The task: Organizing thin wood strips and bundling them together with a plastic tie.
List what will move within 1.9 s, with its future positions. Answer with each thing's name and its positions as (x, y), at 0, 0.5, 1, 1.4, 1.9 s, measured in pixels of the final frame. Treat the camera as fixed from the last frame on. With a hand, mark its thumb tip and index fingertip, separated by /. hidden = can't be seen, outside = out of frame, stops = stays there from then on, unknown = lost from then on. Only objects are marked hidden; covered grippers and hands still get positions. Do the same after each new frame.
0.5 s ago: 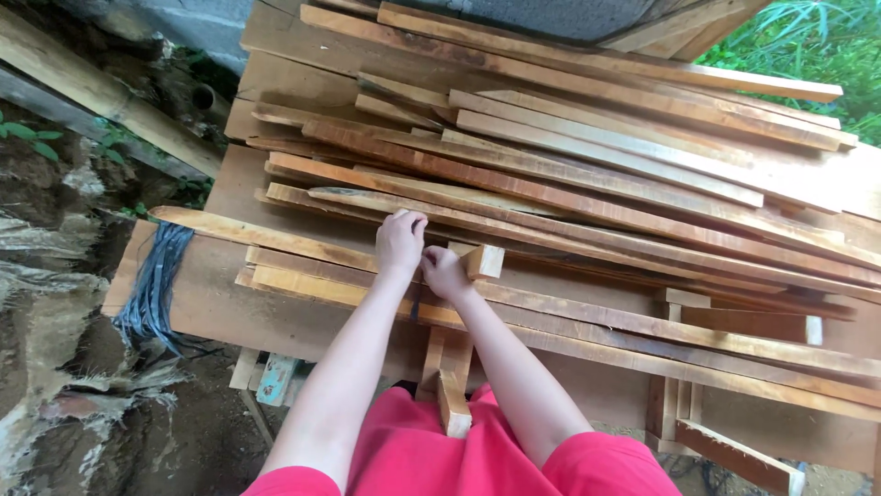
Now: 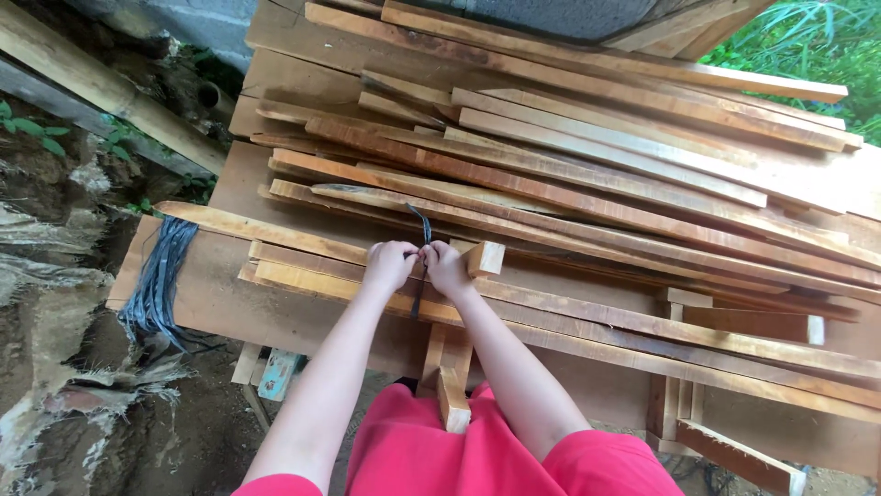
right hand: (427, 245)/(422, 257) (428, 251)/(424, 256) (427, 263)/(420, 255) (437, 267)/(428, 266) (426, 275)/(433, 273)

